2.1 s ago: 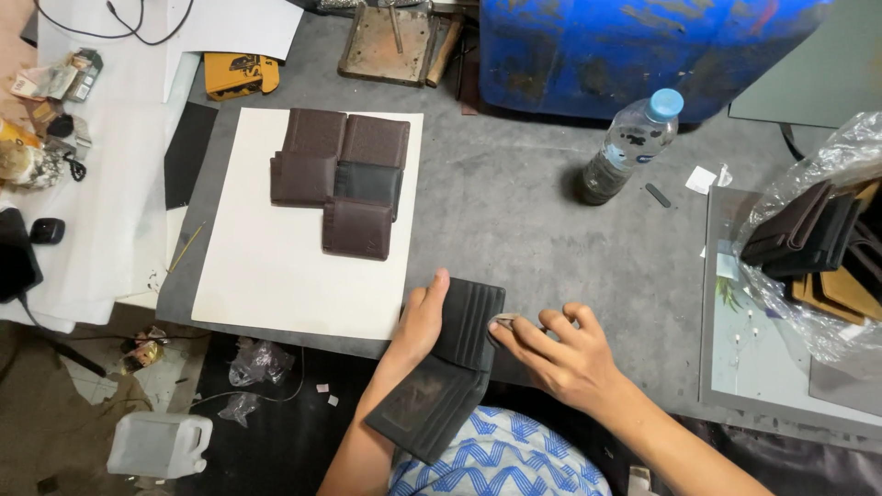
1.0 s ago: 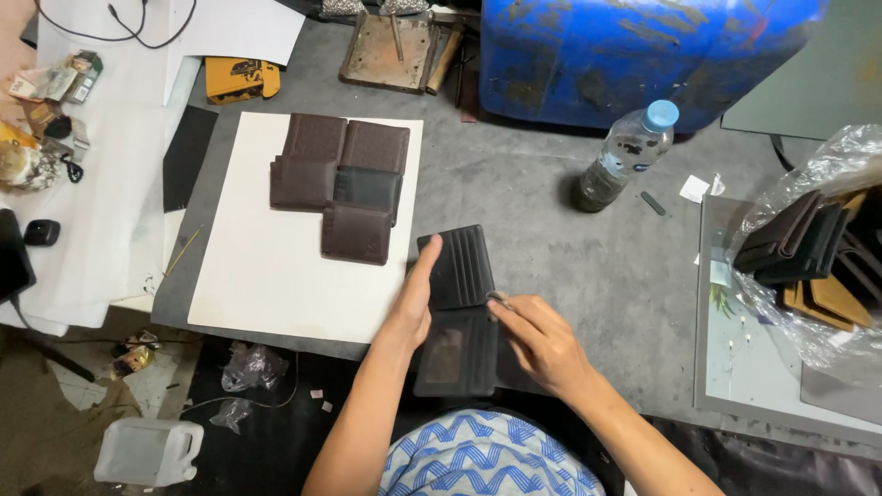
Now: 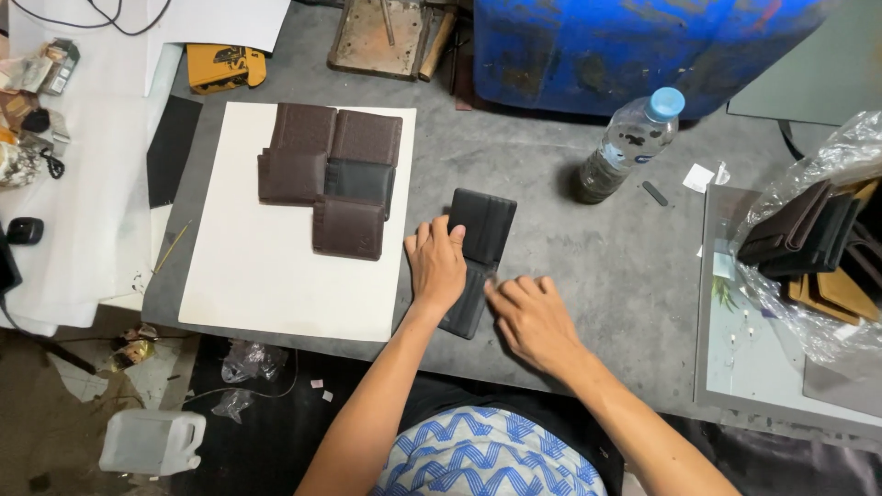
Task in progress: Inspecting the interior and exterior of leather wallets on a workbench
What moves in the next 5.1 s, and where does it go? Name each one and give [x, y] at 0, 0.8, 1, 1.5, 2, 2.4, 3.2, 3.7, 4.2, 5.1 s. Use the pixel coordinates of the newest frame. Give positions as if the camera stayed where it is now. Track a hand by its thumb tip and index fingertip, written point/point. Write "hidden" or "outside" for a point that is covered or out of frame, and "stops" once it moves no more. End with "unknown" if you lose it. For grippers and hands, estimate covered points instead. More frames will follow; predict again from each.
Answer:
small brownish rag: [492, 284] [492, 284] [486, 291] [492, 271] [499, 254] [492, 266] [497, 224] [490, 228] [462, 211] [490, 282]
left hand: [460, 228]/[452, 225] [459, 229]/[445, 196] [460, 233]/[463, 196] [461, 233]/[467, 198] [460, 234]/[466, 199] [458, 232]/[463, 197] [462, 242]/[446, 230] [458, 238]/[443, 219] [446, 238]/[442, 213] [469, 243]/[448, 235]
right hand: [502, 314]/[486, 290] [499, 289]/[495, 263] [482, 305]/[486, 275] [499, 251]/[500, 248] [498, 256]/[496, 253] [492, 274]/[490, 274] [503, 218]/[497, 213] [496, 223]/[488, 223] [464, 212]/[466, 212] [496, 290]/[497, 289]

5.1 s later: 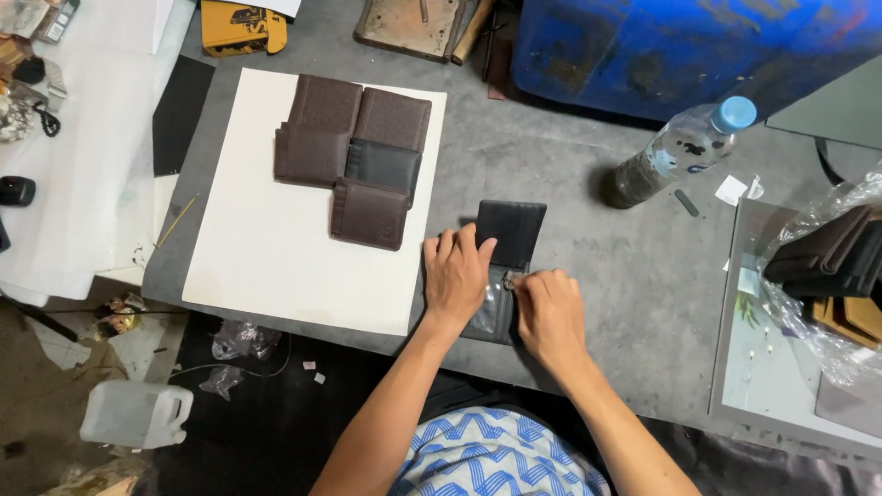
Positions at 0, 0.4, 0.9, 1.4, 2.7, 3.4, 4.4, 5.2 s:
black leather bifold wallet: [502, 269] [503, 271] [492, 272] [528, 335] [463, 164] [395, 108] stops
small brownish rag: [513, 281] [518, 286] [544, 377] [578, 319] hidden hidden hidden hidden
brown leather wallet: [368, 215] [368, 215] [368, 215] [368, 215] [368, 215] [376, 217] [377, 290] [348, 285]
black leather wallet with ribbed strip: [382, 167] [382, 167] [382, 167] [382, 167] [382, 167] [382, 167] [376, 178] [268, 287]
left hand: [497, 240]/[475, 229] [499, 241]/[475, 231] [463, 249]/[457, 256] [513, 327]/[491, 274] [445, 284]/[434, 310] [375, 228]/[329, 193] [346, 192]/[343, 183] [271, 297]/[256, 288]
right hand: [519, 289]/[519, 289] [519, 292]/[522, 293] [562, 369]/[550, 367] [569, 317]/[582, 334] [476, 179]/[487, 172] [403, 206]/[421, 197] [412, 185]/[420, 199] [346, 316]/[361, 264]

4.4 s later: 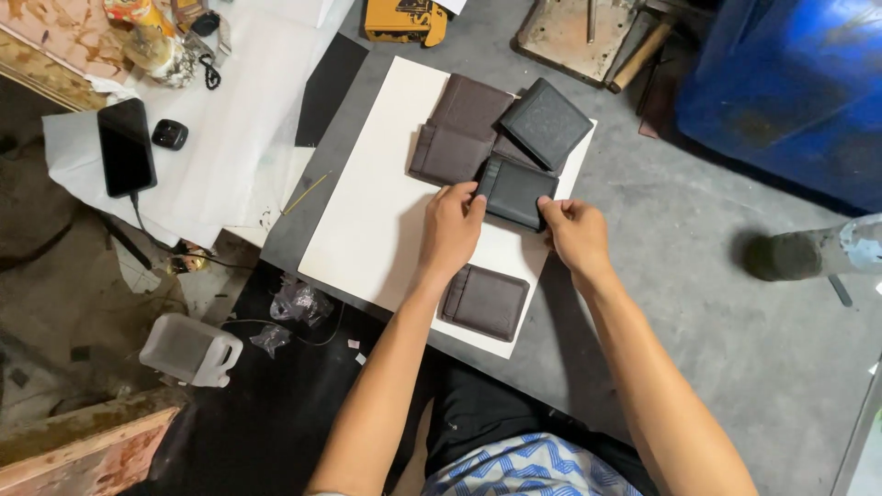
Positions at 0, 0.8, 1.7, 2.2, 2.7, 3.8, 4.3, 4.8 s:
black leather wallet with ribbed strip: [517, 192] [410, 281] [411, 273] [403, 255] stops
brown leather wallet: [449, 156] [449, 156] [446, 158] [482, 294] [476, 281] [485, 336] [470, 283] [480, 288]
left hand: [479, 197]/[474, 187] [384, 285]/[370, 273] [378, 274]/[380, 260] [432, 315]/[431, 293] [434, 304]/[434, 281] [457, 320]/[451, 297] [439, 287]/[437, 266] [441, 296]/[445, 264]
right hand: [541, 203]/[542, 217] [462, 325]/[486, 275] [447, 195]/[464, 127] [473, 341]/[494, 264] [485, 326]/[515, 247] [505, 326]/[511, 309] [472, 341]/[507, 257] [476, 342]/[521, 265]

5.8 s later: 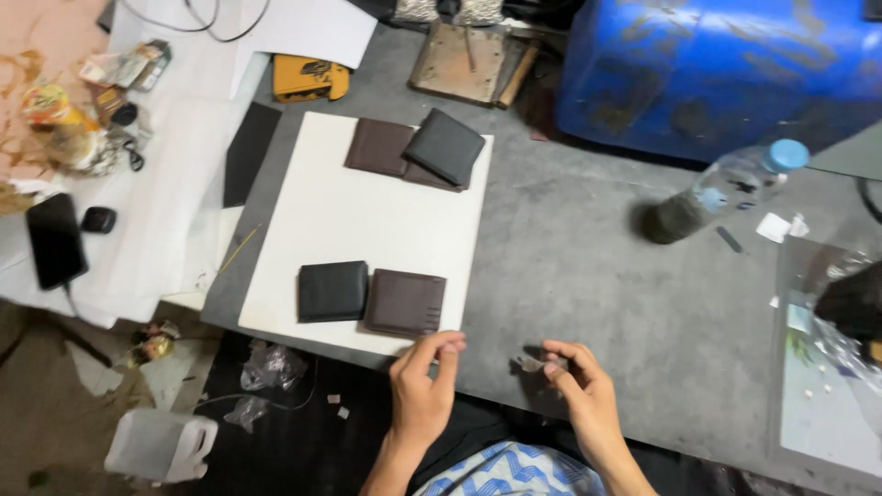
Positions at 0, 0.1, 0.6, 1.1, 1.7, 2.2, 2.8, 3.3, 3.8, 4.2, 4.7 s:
small brownish rag: [535, 364] [541, 356] [572, 351] [600, 374] [575, 375] [520, 352] [597, 361] [583, 354] [570, 346] [559, 340] [564, 321]
brown leather wallet with card pocket: [848, 289] [848, 289] [848, 289] outside [753, 351] [590, 355] [578, 352] [582, 352] [585, 352] stops
black leather wallet with ribbed strip: hidden outside outside outside [702, 337] [720, 343] stops
left hand: [449, 343]/[462, 339] [518, 366]/[525, 336] [558, 332]/[575, 330] [586, 353]/[606, 354] [564, 357]/[581, 354] [508, 346]/[518, 335] [567, 396]/[562, 320] [558, 400]/[544, 327] [543, 387]/[541, 327] [546, 386]/[542, 330] [540, 376]/[544, 329]
right hand: [548, 368]/[542, 346] [560, 371]/[555, 340] [772, 355]/[777, 337] [880, 301]/outside [786, 384]/[781, 378] [622, 375]/[614, 347] [591, 378]/[604, 347] [521, 393]/[554, 334] [533, 433]/[541, 359] [533, 439]/[540, 366] [531, 386]/[548, 333]

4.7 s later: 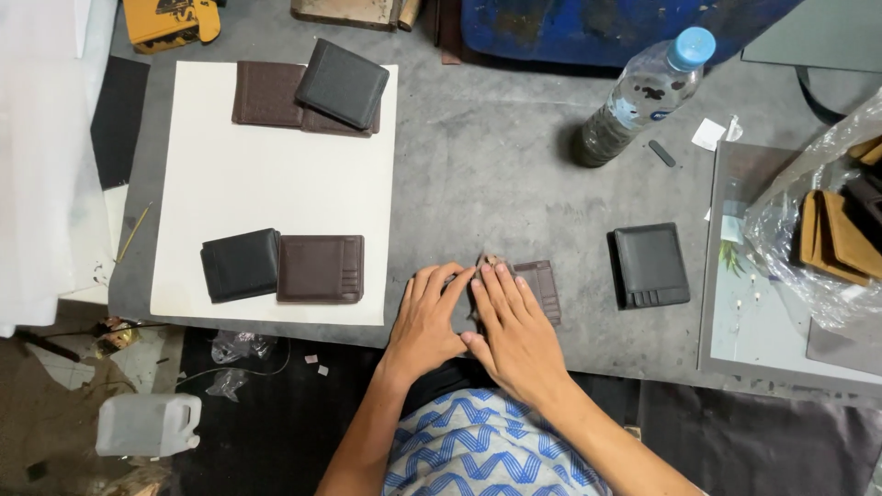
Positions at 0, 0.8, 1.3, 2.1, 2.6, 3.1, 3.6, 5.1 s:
small brownish rag: [491, 263] [490, 297] [486, 292] [561, 282] [551, 313] [580, 273] [551, 270] [582, 317]
brown leather wallet with card pocket: [521, 293] [522, 298] [521, 296] [527, 305] [532, 304] [530, 304] [529, 303] [493, 302]
left hand: [475, 321]/[475, 273] [484, 335]/[477, 278] [480, 331]/[477, 277] [503, 335]/[491, 271] [505, 330]/[493, 273] [506, 330]/[493, 271] [509, 333]/[494, 273] [506, 336]/[488, 266]
right hand: [461, 333]/[475, 278] [474, 382]/[476, 318] [476, 359]/[474, 311] [543, 325]/[550, 287] [527, 366]/[536, 325] [505, 333]/[556, 283] [511, 334]/[538, 285] [550, 301]/[553, 313]

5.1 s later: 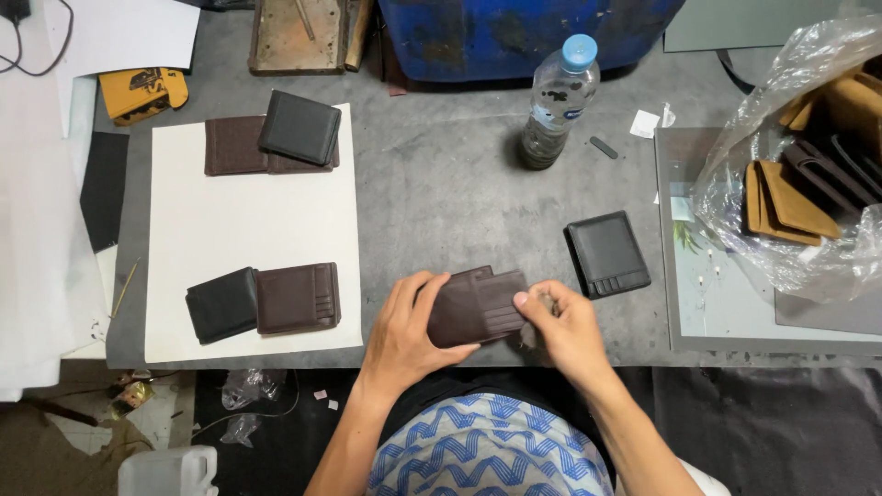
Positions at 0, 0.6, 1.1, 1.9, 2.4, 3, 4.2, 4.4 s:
small brownish rag: [542, 311] [541, 363] [569, 323] [487, 339] [499, 298] [491, 328] [466, 316] [461, 314]
brown leather wallet with card pocket: [456, 307] [434, 264] stops
brown leather card holder insert: [500, 304] [524, 298] [503, 307] [514, 301] [495, 317] [526, 289] [478, 303] [457, 300]
left hand: [474, 339]/[446, 274] [444, 291]/[430, 265] [494, 328]/[496, 369] [493, 346]/[478, 314] [474, 362]/[478, 315] [467, 336]/[467, 308] [475, 318]/[466, 264] [418, 290]/[469, 255]
right hand: [509, 300]/[514, 311] [553, 315]/[554, 329] [584, 324]/[582, 308] [492, 372]/[488, 324] [489, 348]/[496, 294] [500, 344]/[493, 310] [508, 336]/[505, 298] [447, 395]/[459, 316]

